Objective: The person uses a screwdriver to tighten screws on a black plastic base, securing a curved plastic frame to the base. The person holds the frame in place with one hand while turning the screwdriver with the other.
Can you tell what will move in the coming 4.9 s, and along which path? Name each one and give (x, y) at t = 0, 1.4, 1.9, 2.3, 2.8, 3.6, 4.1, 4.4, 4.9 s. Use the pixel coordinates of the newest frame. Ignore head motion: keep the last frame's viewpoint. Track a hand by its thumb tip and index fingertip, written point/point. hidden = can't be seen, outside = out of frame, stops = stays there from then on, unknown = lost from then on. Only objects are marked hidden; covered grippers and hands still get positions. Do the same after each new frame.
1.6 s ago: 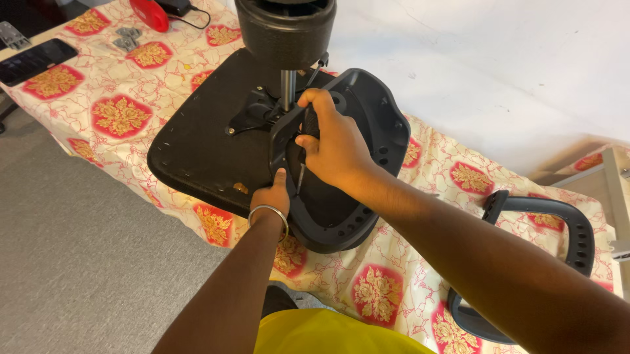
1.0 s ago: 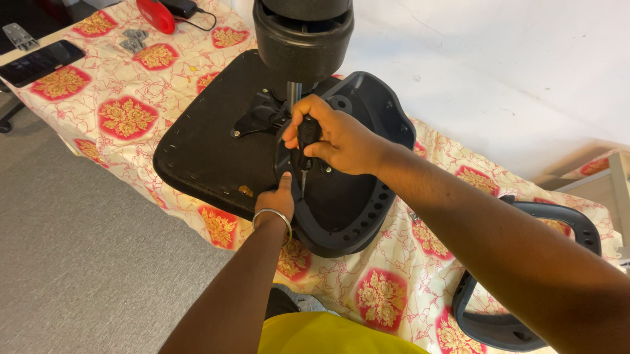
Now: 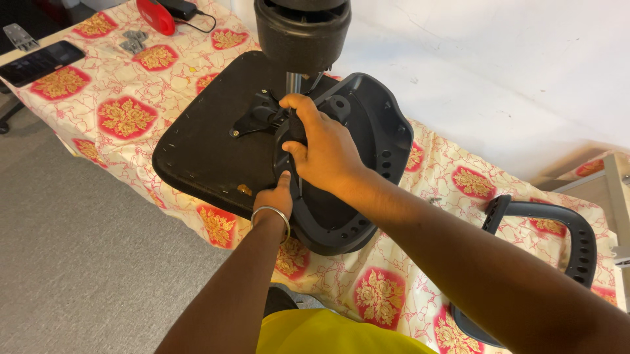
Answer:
black-handled screwdriver: (296, 138) (352, 124) (365, 156) (370, 157) (355, 175) (324, 138) (316, 133) (310, 134) (298, 120)
black plastic armrest frame: (346, 230) (362, 221) (357, 222) (358, 218) (345, 219) (356, 233) (357, 226) (360, 222) (365, 222)
left hand: (286, 172)/(284, 198) (286, 172)/(283, 197) (295, 186)/(291, 194) (300, 184)/(284, 188) (300, 187)/(289, 197) (313, 220)/(303, 221) (288, 178)/(280, 174) (285, 185)/(277, 175) (280, 183)/(283, 182)
right hand: (285, 145)/(286, 99) (351, 115)/(373, 78) (368, 148)/(391, 118) (375, 153)/(399, 124) (359, 174)/(383, 147) (324, 138)/(339, 105) (314, 132)/(324, 99) (305, 136)/(305, 107) (297, 123)/(293, 91)

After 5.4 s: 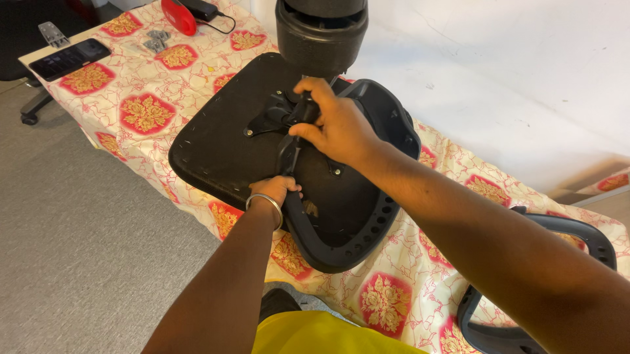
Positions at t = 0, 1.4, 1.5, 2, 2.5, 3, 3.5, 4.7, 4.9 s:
black-handled screwdriver: (302, 120) (289, 123) (290, 118) (288, 122) (291, 117) (295, 113) (287, 122) (284, 131) (284, 121)
right hand: (291, 134)/(300, 88) (284, 133)/(276, 98) (285, 134)/(289, 93) (292, 129)/(268, 99) (281, 127)/(284, 91) (281, 124)/(293, 89) (279, 136)/(281, 97) (278, 136)/(261, 102) (269, 137)/(279, 94)

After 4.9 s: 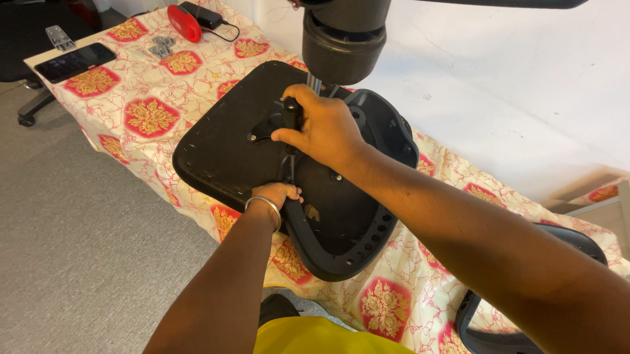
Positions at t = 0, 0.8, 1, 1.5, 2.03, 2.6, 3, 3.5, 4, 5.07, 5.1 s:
black-handled screwdriver: (292, 126) (307, 122) (297, 128) (301, 133) (318, 139) (304, 133) (308, 122) (328, 138) (431, 198) (426, 230) (426, 231)
black plastic armrest frame: (379, 231) (378, 229) (381, 227) (380, 227) (383, 228) (381, 224) (381, 227) (381, 223) (383, 217) (391, 193) (391, 193)
left hand: (297, 194)/(299, 189) (292, 195)/(294, 190) (293, 195)/(295, 190) (294, 194)/(296, 190) (295, 195)/(297, 191) (293, 194)/(295, 190) (295, 196)/(296, 191) (296, 193)/(296, 188) (300, 193)/(286, 186) (307, 149)/(307, 130) (307, 147)/(310, 132)
right hand: (278, 141)/(289, 100) (296, 134)/(311, 102) (290, 135)/(277, 106) (293, 117)/(291, 84) (312, 129)/(321, 104) (297, 115)/(309, 90) (294, 130)/(305, 98) (326, 125)/(334, 104) (411, 152)/(431, 141) (422, 189)/(426, 187) (423, 191)/(426, 189)

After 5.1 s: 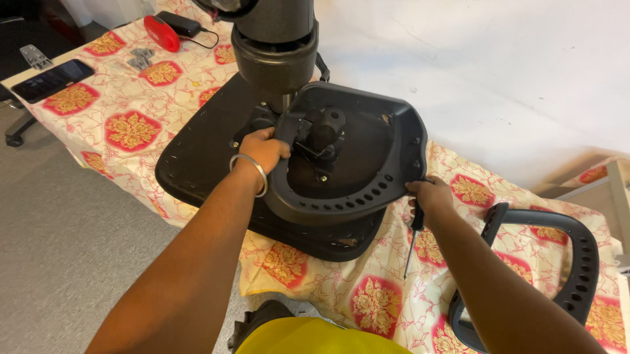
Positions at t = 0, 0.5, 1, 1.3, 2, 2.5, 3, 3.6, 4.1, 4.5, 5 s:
black-handled screwdriver: (415, 225) (413, 241) (403, 261) (419, 270) (420, 273) (419, 269) (422, 269) (420, 244) (364, 220) (349, 216) (351, 216)
black plastic armrest frame: (376, 191) (378, 197) (379, 199) (377, 197) (383, 193) (385, 193) (385, 195) (387, 198) (347, 214) (336, 220) (328, 224)
left hand: (285, 153)/(288, 137) (292, 148)/(278, 149) (267, 147)/(269, 162) (269, 177)/(276, 190) (286, 198)/(275, 195) (285, 197)/(273, 192) (285, 198)/(276, 197) (286, 198)/(275, 197) (258, 167)/(280, 184) (292, 163)/(292, 176) (287, 167)/(282, 176)
right hand: (409, 185)/(413, 183) (408, 197)/(420, 194) (415, 207)/(404, 215) (426, 226)/(427, 229) (410, 224)/(415, 222) (409, 222)/(415, 224) (415, 224)/(413, 232) (414, 198)/(417, 197) (322, 172)/(328, 174) (302, 178)/(307, 179) (295, 182)/(302, 186)

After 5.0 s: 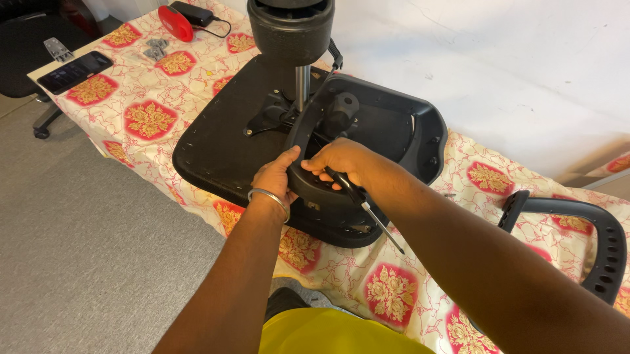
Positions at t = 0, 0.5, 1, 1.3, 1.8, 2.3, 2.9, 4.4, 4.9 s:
black-handled screwdriver: (358, 199) (363, 198) (374, 194) (372, 198) (371, 202) (371, 201) (387, 177) hidden (366, 151)
black plastic armrest frame: (333, 197) (329, 199) (352, 187) (352, 187) (352, 187) (352, 187) (352, 187) (352, 187) (346, 193)
left hand: (295, 149)/(290, 159) (293, 149)/(290, 160) (287, 191)/(281, 184) (314, 209)/(310, 201) (317, 200)/(309, 197) (266, 174)/(269, 173) (312, 129)/(309, 126) (321, 137)/(316, 107) (292, 139)/(287, 153)
right hand: (303, 164)/(310, 169) (306, 168)/(312, 169) (324, 160)/(326, 161) (323, 164)/(324, 164) (326, 160)/(326, 162) (325, 155)/(328, 165) (320, 127)/(322, 130) (328, 137)/(323, 134) (316, 167)/(313, 166)

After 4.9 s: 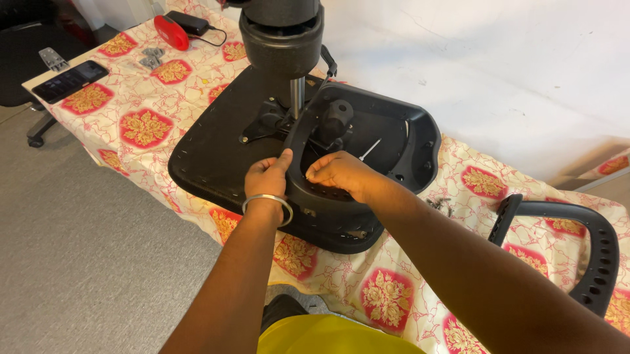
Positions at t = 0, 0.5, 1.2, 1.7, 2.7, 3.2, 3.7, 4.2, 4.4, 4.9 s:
black-handled screwdriver: (360, 159) (360, 159) (360, 159) (360, 159) (350, 172) (336, 113) (348, 126) (344, 132) (342, 132) (336, 135)
black plastic armrest frame: (341, 202) (345, 207) (345, 207) (343, 206) (354, 203) stops
left hand: (287, 148)/(283, 162) (290, 154)/(287, 166) (291, 156)/(286, 169) (291, 157)/(287, 170) (292, 160)/(287, 173) (290, 159)/(286, 171) (299, 172)/(286, 171) stops
right hand: (311, 175)/(309, 175) (311, 171)/(308, 172) (309, 173)/(311, 174) (309, 176)/(308, 174) (348, 190)/(330, 180) (332, 109)/(342, 68) (357, 100)/(373, 60) (353, 108)/(364, 75) (350, 108)/(361, 73) (341, 112)/(353, 78)

